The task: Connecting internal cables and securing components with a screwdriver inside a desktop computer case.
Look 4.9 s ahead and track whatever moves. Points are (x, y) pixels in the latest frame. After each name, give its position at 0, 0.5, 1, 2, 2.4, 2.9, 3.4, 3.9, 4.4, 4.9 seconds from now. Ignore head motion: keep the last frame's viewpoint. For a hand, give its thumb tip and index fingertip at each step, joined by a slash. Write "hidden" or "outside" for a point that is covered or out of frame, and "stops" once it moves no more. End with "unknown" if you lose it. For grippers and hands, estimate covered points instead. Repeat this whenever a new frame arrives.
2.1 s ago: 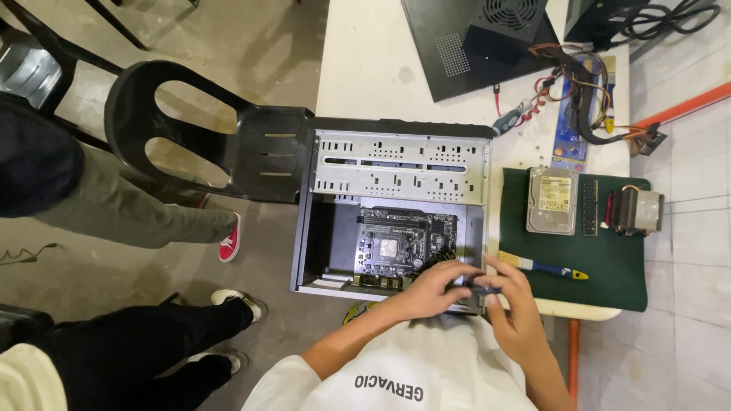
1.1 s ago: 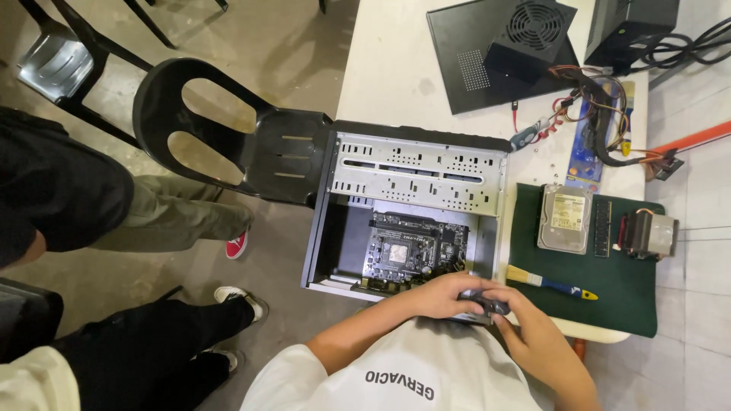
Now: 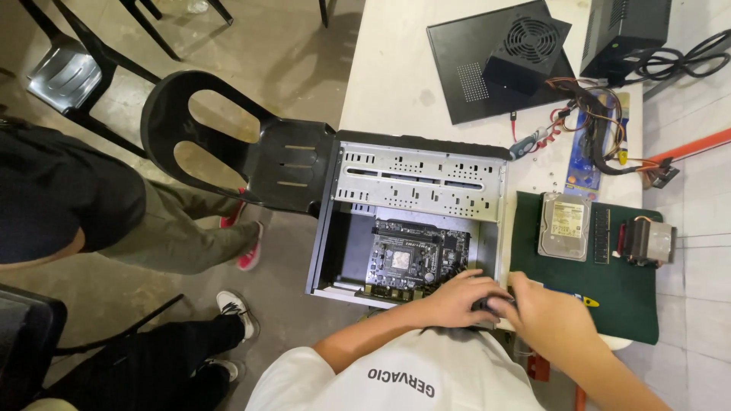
dark-handled screwdriver: (489, 304) (490, 296) (486, 302) (489, 302) (485, 301) (484, 304) (485, 303) (489, 298) (490, 286) (505, 289)
left hand: (497, 321)/(508, 298) (497, 312)/(507, 292) (498, 317)/(497, 303) (499, 319)/(494, 303) (499, 321)/(494, 304) (497, 321)/(510, 297) (496, 318)/(509, 295) (493, 314)/(502, 290) (464, 279)/(473, 259) (452, 266)/(459, 254)
right hand: (491, 312)/(523, 297) (493, 303)/(520, 297) (504, 311)/(502, 299) (511, 313)/(497, 287) (518, 315)/(504, 299) (502, 323)/(494, 308) (507, 317)/(498, 314) (481, 314)/(498, 278) (481, 297)/(492, 272) (491, 284)/(509, 279)

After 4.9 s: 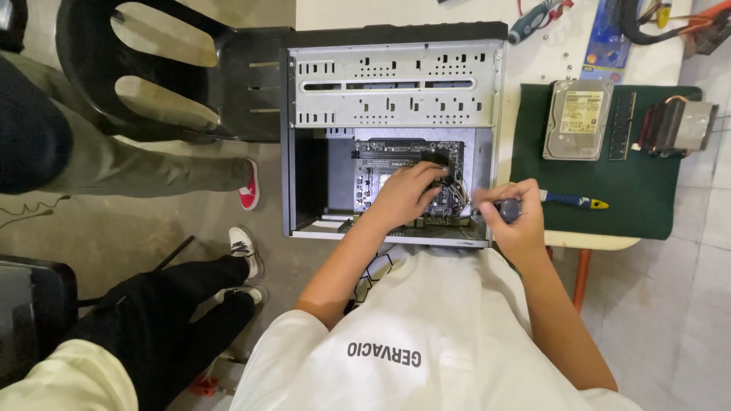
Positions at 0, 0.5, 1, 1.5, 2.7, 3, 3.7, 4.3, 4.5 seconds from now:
dark-handled screwdriver: (498, 210) (502, 194) (509, 193) (511, 194) (520, 192) (551, 191) (516, 199) (522, 179) (524, 171)
left hand: (439, 188)/(447, 174) (435, 190)/(442, 176) (434, 190)/(440, 177) (434, 193)/(440, 179) (466, 211)/(464, 203) (459, 202)/(454, 195) (322, 157)/(320, 161) (578, 48)/(589, 38) (588, 30)/(593, 28)
right hand: (482, 206)/(503, 198) (477, 219)/(496, 190) (490, 203)/(502, 207) (487, 216)/(501, 219) (511, 210)/(523, 215) (570, 241)/(592, 239) (531, 229)/(518, 227) (493, 201)/(487, 215) (470, 216)/(474, 213)

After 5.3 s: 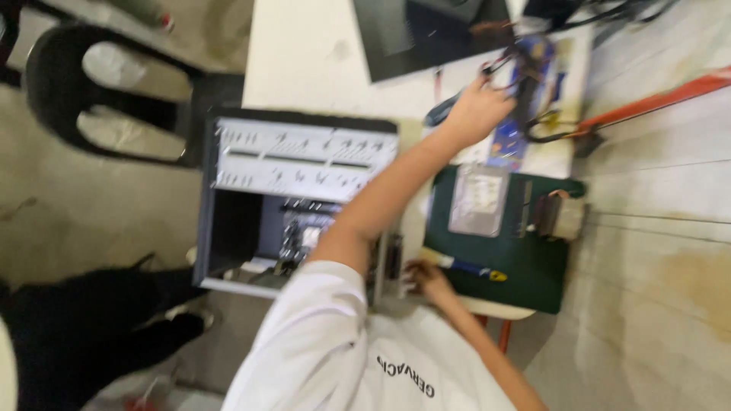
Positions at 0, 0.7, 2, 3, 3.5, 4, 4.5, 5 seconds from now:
open desktop computer case: (297, 205) (297, 205) (297, 205) (310, 207) (334, 209) (318, 196) stops
bundle of thin internal cables: (356, 266) (356, 266) (370, 271) (374, 266) (311, 274) (311, 274) hidden hidden
left hand: (499, 107)/(501, 113) (320, 265)/(329, 256) (353, 274)/(358, 273) (210, 237)/(190, 211) (253, 143)/(249, 117) unknown
right hand: (413, 270)/(408, 267) (385, 261)/(399, 242) (387, 238)/(390, 238) (361, 255)/(359, 240) (303, 297)/(302, 281) (275, 282)/(271, 281) (298, 281)/(302, 277) (287, 284)/(294, 277)

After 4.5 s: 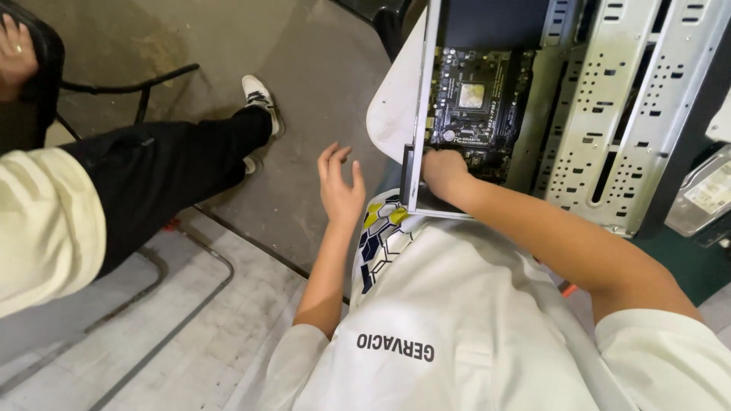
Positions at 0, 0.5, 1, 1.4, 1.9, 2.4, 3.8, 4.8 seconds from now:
left hand: (354, 163)/(350, 150) (362, 162)/(357, 150) (368, 164)/(365, 153) (370, 165)/(369, 154) (375, 165)/(374, 154) (382, 165)/(383, 155) stops

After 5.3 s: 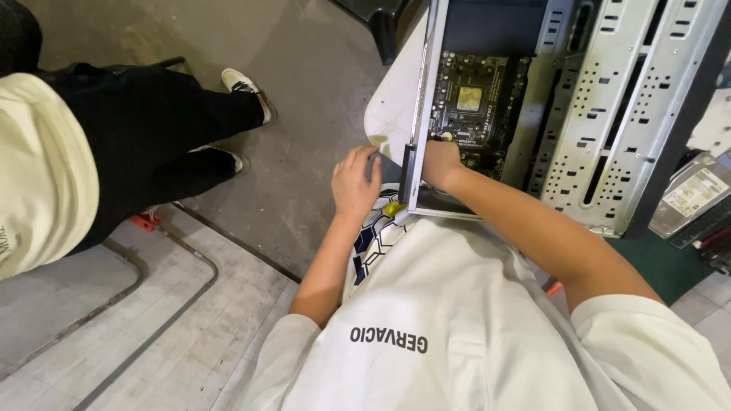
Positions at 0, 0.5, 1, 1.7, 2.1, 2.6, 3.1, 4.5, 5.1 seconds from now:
left hand: (377, 159)/(378, 150) (378, 161)/(379, 153) (380, 160)/(381, 150) (446, 163)/(447, 165) (446, 184)/(438, 171) (434, 169)/(433, 169) stops
right hand: (426, 161)/(430, 169) (428, 164)/(427, 169) (438, 159)/(434, 164) (561, 173)/(564, 155) (571, 174)/(570, 158) (567, 175)/(565, 160) stops

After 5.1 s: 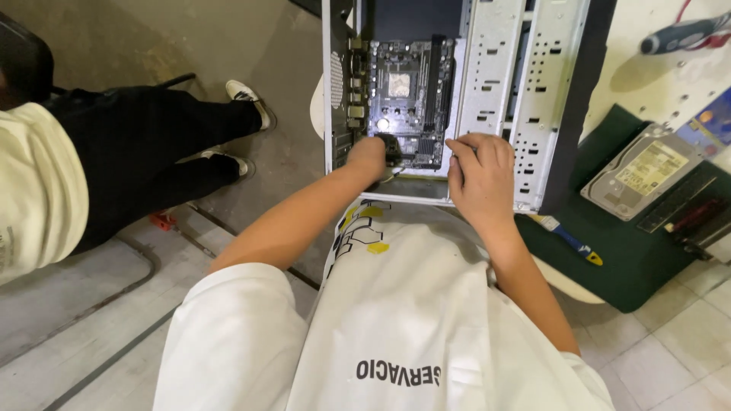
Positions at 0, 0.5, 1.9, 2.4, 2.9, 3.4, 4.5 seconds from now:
left hand: (376, 164)/(376, 163) (373, 163)/(374, 160) (373, 166)/(376, 168) (378, 168)/(378, 173) (357, 167)/(366, 163) (371, 161)/(383, 145) (381, 174)/(380, 160)

